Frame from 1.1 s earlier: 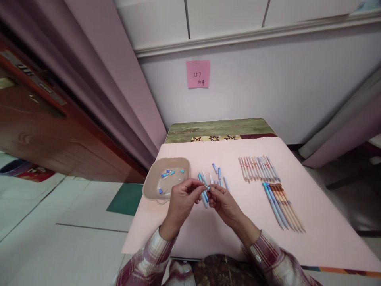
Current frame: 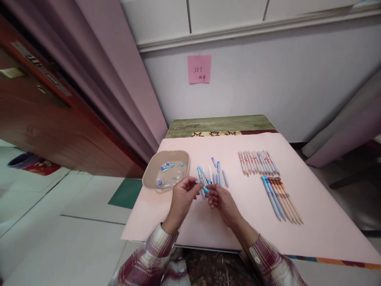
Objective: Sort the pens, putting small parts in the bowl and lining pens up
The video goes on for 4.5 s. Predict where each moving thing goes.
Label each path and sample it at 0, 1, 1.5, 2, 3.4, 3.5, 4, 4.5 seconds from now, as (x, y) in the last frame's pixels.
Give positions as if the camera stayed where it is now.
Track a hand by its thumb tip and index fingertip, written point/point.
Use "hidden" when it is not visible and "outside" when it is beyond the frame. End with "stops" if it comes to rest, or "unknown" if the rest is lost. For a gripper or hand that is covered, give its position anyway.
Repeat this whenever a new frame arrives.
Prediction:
turquoise pen upper barrel: (204, 189) (201, 192) (199, 192) (203, 192) (208, 195) (209, 194) (208, 201) (211, 199)
left hand: (203, 185)/(200, 185) (200, 188)/(199, 188) (197, 188)/(194, 182) (202, 196)/(202, 191) (201, 192)/(201, 190) (202, 194)/(202, 192) (209, 200)/(211, 197) (206, 200)/(206, 197)
right hand: (216, 184)/(209, 190) (211, 191)/(206, 193) (206, 196)/(203, 195) (207, 200)/(208, 204) (210, 199)/(211, 196) (211, 198)/(212, 195) (210, 204)/(207, 198) (211, 204)/(211, 198)

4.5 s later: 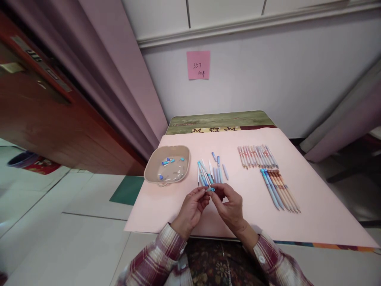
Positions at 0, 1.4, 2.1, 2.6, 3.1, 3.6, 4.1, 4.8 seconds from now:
blue pen upper barrel: hidden hidden hidden hidden (214, 171) (217, 175) (211, 178) (207, 180)
small white pen part: hidden hidden (176, 167) (176, 169) (195, 174) (205, 175) hidden hidden
left hand: (207, 191)/(207, 188) (174, 170)/(177, 170) (177, 168)/(175, 165) (176, 168)/(176, 169) (194, 171)/(192, 171) (205, 176)/(203, 175) (215, 182)/(214, 176) (204, 175)/(201, 172)
right hand: (212, 193)/(211, 188) (220, 193)/(215, 189) (206, 175)/(206, 176) (203, 167)/(204, 169) (208, 173)/(209, 177) (212, 176)/(212, 176) (214, 179)/(210, 180) (217, 181)/(213, 185)

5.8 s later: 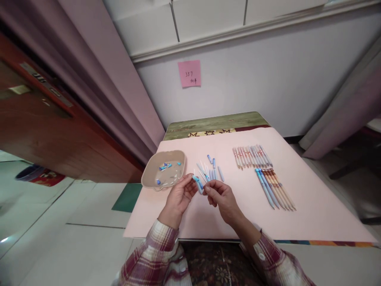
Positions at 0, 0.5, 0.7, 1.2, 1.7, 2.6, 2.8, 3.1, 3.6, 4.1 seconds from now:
blue pen upper barrel: (196, 180) (194, 180) (202, 185) (206, 188) (207, 186) (213, 191) (213, 193) (211, 190) (213, 183) (209, 182)
left hand: (193, 175)/(191, 176) (194, 178)/(194, 178) (196, 179)/(195, 176) (203, 184)/(201, 185) (199, 182)/(197, 183) (201, 183)/(199, 180) (201, 183)/(200, 180) (200, 182)/(198, 179) (199, 183)/(198, 182) (172, 170)/(169, 167)
right hand: (205, 188)/(205, 190) (207, 186)/(206, 189) (208, 184)/(205, 183) (208, 191)/(204, 185) (209, 189)/(210, 185) (213, 190)/(211, 189) (213, 190)/(211, 189) (213, 188)/(210, 187) (214, 181)/(211, 188) (210, 186)/(211, 182)

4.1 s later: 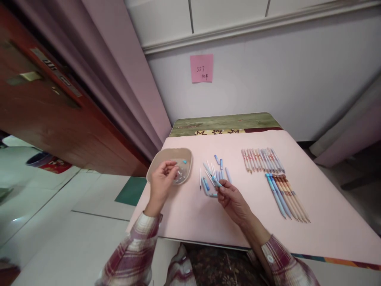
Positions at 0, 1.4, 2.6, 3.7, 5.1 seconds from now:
blue pen upper barrel: (218, 184) (218, 175) (217, 166) (211, 172) (215, 174)
small white pen part: hidden (185, 173) (201, 173) (207, 164) hidden
left hand: (180, 168)/(177, 165) (186, 167)/(184, 167) (203, 173)/(201, 172) (208, 164)/(205, 163) (159, 165)/(160, 165)
right hand: (220, 188)/(220, 184) (216, 174)/(218, 174) (220, 166)/(216, 166) (212, 172)/(209, 180) (215, 174)/(213, 172)

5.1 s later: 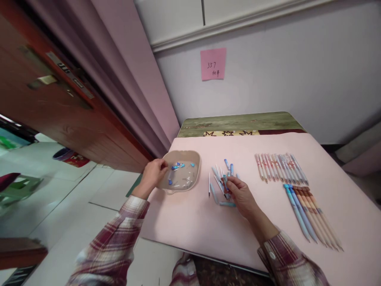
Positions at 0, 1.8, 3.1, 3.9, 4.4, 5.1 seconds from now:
blue pen upper barrel: (226, 183) (222, 181) (225, 181) (223, 182) (211, 187) (213, 189)
left hand: (167, 168)/(168, 168) (189, 165)/(188, 167) (223, 172)/(223, 170) (222, 185)/(222, 180) (209, 184)/(213, 180) (213, 186)/(216, 185)
right hand: (226, 182)/(223, 180) (222, 183)/(222, 183) (226, 185)/(222, 183) (223, 186)/(222, 184) (253, 177)/(249, 178) (247, 179)/(245, 180)

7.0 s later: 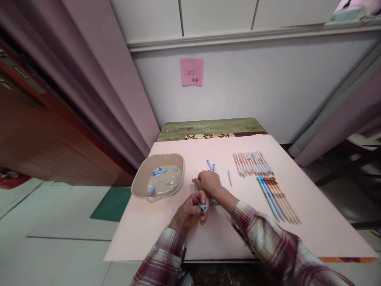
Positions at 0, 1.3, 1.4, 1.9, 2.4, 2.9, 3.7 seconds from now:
blue pen upper barrel: (203, 207) (201, 174) (201, 175) (199, 175) (198, 174) (195, 172) (192, 172)
left hand: (202, 211)/(201, 204) (201, 175)/(200, 174) (201, 174)/(200, 174) (202, 176)/(202, 174) (202, 175)/(205, 175) (201, 173)/(200, 172) (198, 172)/(197, 171)
right hand: (195, 179)/(200, 180) (220, 182)/(219, 181) (221, 182)/(220, 182) (223, 180)/(221, 179) (216, 182)/(217, 184) (240, 172)/(243, 177) (239, 183)/(237, 182)

